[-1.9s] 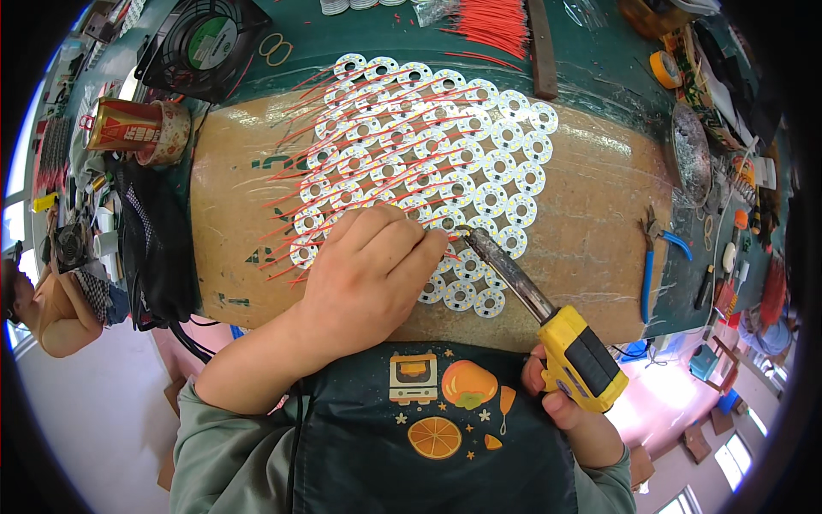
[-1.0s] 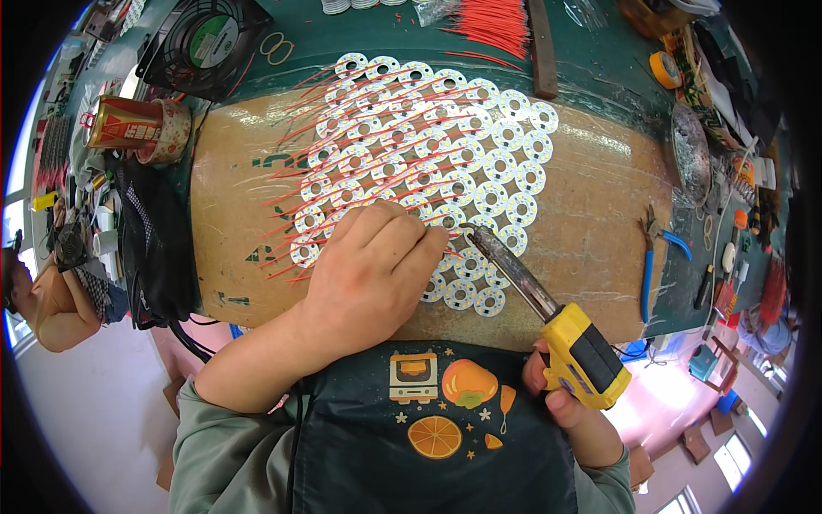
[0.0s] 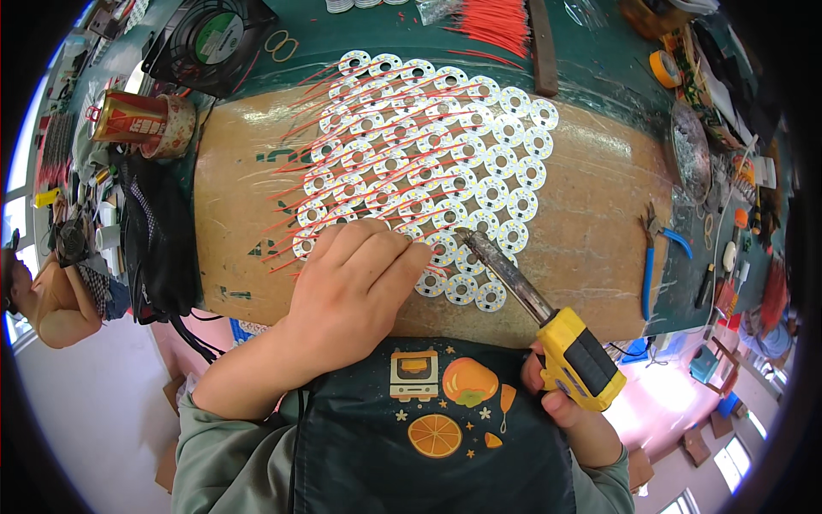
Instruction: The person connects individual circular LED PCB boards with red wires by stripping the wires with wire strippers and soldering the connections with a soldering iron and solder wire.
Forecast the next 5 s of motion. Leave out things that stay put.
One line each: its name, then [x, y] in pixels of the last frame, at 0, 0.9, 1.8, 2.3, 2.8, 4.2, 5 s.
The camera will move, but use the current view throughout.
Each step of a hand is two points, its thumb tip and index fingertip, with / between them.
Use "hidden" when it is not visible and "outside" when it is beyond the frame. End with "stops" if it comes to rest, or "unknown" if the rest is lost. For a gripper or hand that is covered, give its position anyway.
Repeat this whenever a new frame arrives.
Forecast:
yellow soldering gun: [564, 341] [554, 345] [564, 353] [564, 355] [562, 355] [552, 363] [547, 362]
small bunch of red wires: [434, 270] [432, 269] [441, 276] [443, 277] [443, 279] [426, 289] [432, 302]
left hand: [397, 277]/[423, 251] [394, 274]/[422, 251] [405, 280]/[427, 259] [407, 285]/[433, 266] [408, 281]/[433, 263] [393, 294]/[418, 275] unknown
right hand: [536, 397]/[536, 382] [524, 402]/[534, 388] [538, 409]/[539, 390] [539, 409]/[541, 392] [536, 409]/[538, 393] [525, 416]/[532, 401] [520, 425]/[519, 381]

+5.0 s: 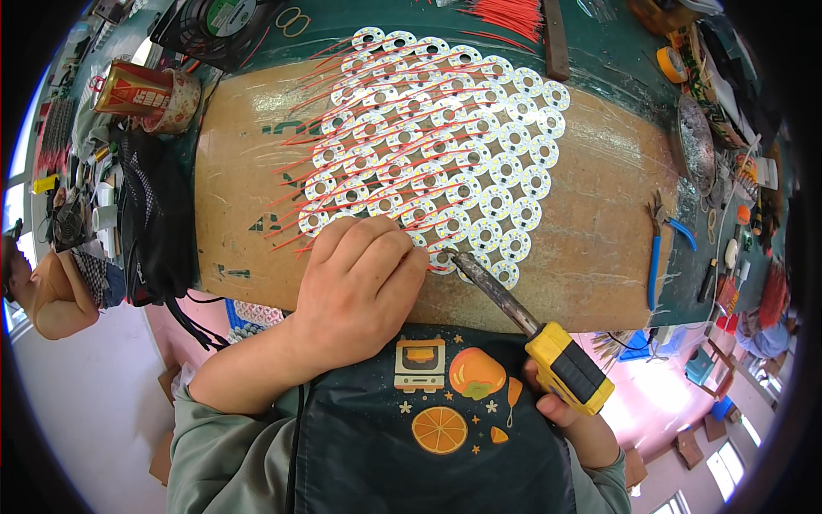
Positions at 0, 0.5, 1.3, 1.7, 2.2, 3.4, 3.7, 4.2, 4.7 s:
yellow soldering gun: [554, 350] [567, 352] [559, 357] [556, 358] [554, 356] [573, 349] [572, 350] [565, 357] [561, 357]
small bunch of red wires: [440, 282] [445, 291] [445, 285] [446, 283] [447, 280] [459, 262] [460, 257] [462, 277] [463, 275]
right hand: [526, 415]/[525, 370] [542, 410]/[540, 388] [534, 409]/[537, 391] [532, 412]/[528, 380] [531, 410]/[526, 381] [554, 403]/[546, 386] [551, 402]/[547, 390] [539, 408]/[543, 396] [538, 408]/[539, 394]

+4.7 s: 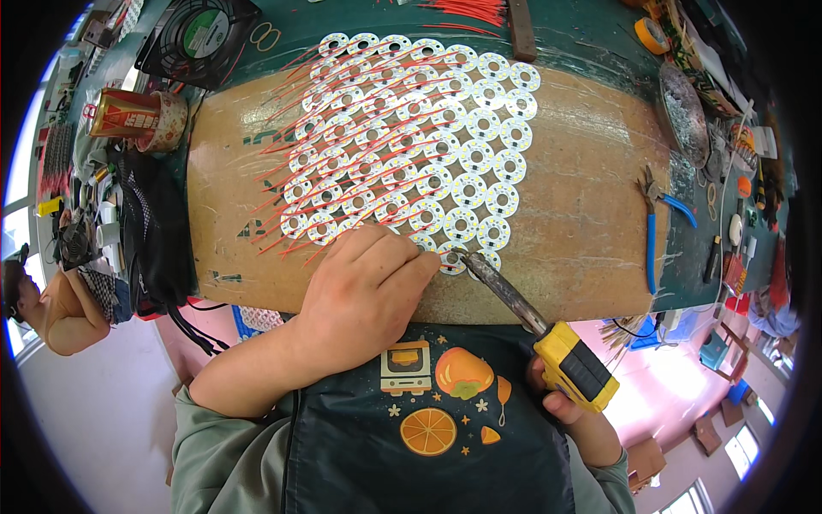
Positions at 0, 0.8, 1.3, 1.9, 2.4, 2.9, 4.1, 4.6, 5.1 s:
yellow soldering gun: [559, 348] [568, 353] [565, 362] [562, 360] [561, 362] [567, 367] [628, 220] [620, 213] [622, 211]
right hand: [535, 403]/[538, 388] [545, 406]/[544, 389] [539, 413]/[547, 397] [536, 409]/[544, 394] [535, 412]/[539, 386] [537, 416]/[538, 388] [610, 301]/[591, 218] [601, 294]/[586, 214] [599, 293]/[584, 215]

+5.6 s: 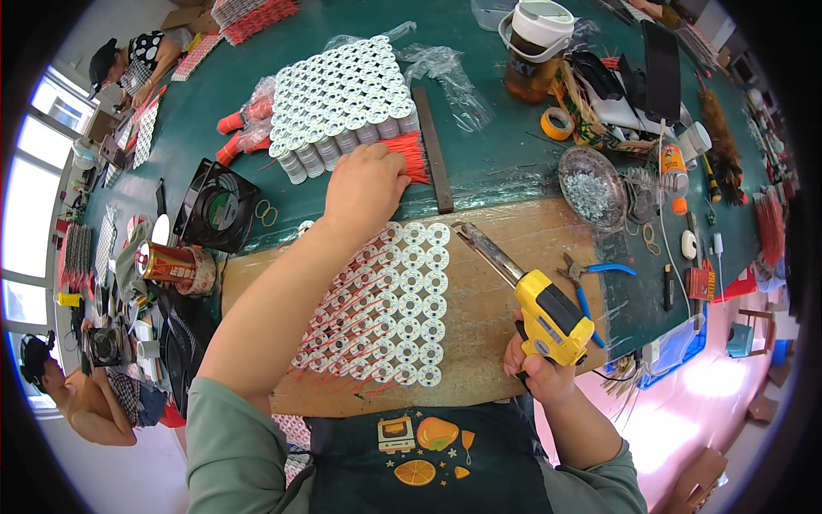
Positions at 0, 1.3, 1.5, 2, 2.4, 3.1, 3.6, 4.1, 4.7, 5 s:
yellow soldering gun: [539, 298] [540, 293] [540, 294] [540, 293] [540, 294] [547, 318] [526, 401] stops
bunch of red wires: hidden [390, 189] [387, 205] hidden hidden [401, 335] [409, 360] stops
left hand: [405, 178]/[397, 171] [383, 192]/[379, 186] [367, 204]/[366, 198] [327, 191]/[326, 190] [330, 197]/[325, 193] [378, 342]/[387, 329] [386, 373]/[398, 354] stops
right hand: [527, 368]/[515, 309] [528, 362]/[517, 303] [524, 359]/[516, 307] [525, 359]/[517, 306] [525, 360]/[516, 306] [527, 393]/[515, 324] [505, 451]/[510, 428] stops

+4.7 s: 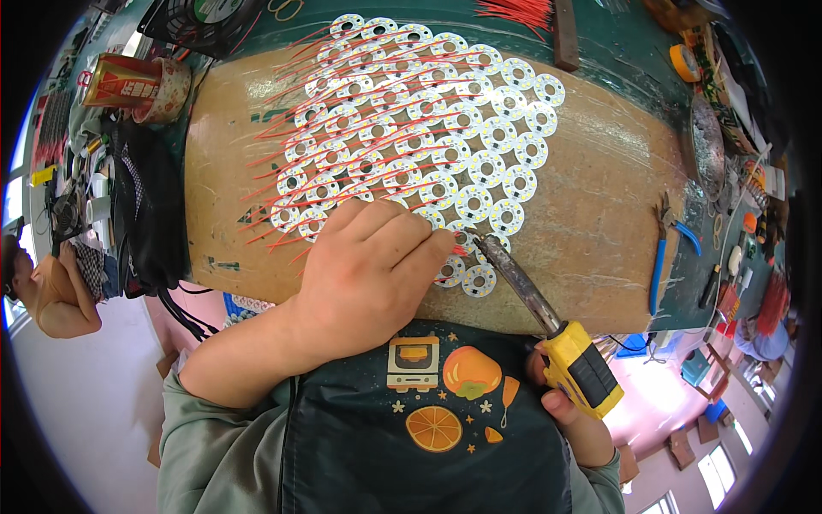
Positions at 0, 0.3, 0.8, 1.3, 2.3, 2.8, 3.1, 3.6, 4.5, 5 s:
yellow soldering gun: [572, 350] [570, 349] [565, 351] [573, 357] [564, 362] [578, 357] [584, 337] [569, 339] [579, 339] [579, 344]
bunch of red wires: [459, 251] [459, 249] [460, 250] [460, 248] [467, 261] [465, 262] [464, 220] [473, 214] [475, 214] [479, 228]
left hand: [416, 256]/[443, 239] [415, 258]/[445, 240] [415, 259]/[445, 241] [419, 258]/[446, 238] [429, 272]/[452, 252] [426, 266]/[451, 247] [424, 232]/[452, 210] [429, 227]/[460, 205] [431, 227]/[460, 203] [434, 239]/[463, 216]

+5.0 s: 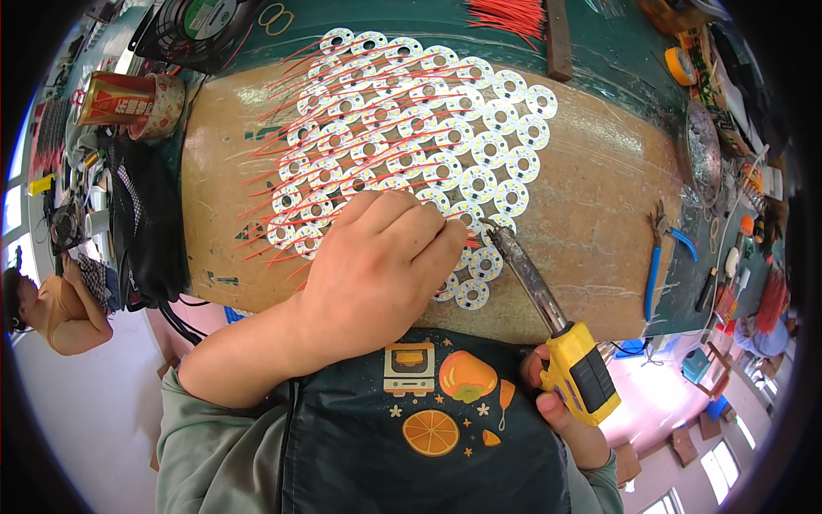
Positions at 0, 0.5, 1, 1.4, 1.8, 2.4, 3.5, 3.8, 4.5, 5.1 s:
yellow soldering gun: [573, 352] [568, 354] [567, 354] [568, 353] [568, 353] [573, 350] [583, 326] [580, 319] [581, 315] [589, 319]
bunch of red wires: [471, 243] [470, 243] [472, 242] [472, 241] [470, 244] [471, 242] [471, 209] stops
left hand: [427, 255]/[456, 232] [425, 256]/[454, 232] [429, 254]/[456, 231] [428, 252]/[457, 228] [429, 256]/[458, 235] [428, 252]/[458, 231] [438, 215]/[459, 205] [431, 214]/[461, 202] [436, 215]/[460, 203] [443, 210]/[461, 201]

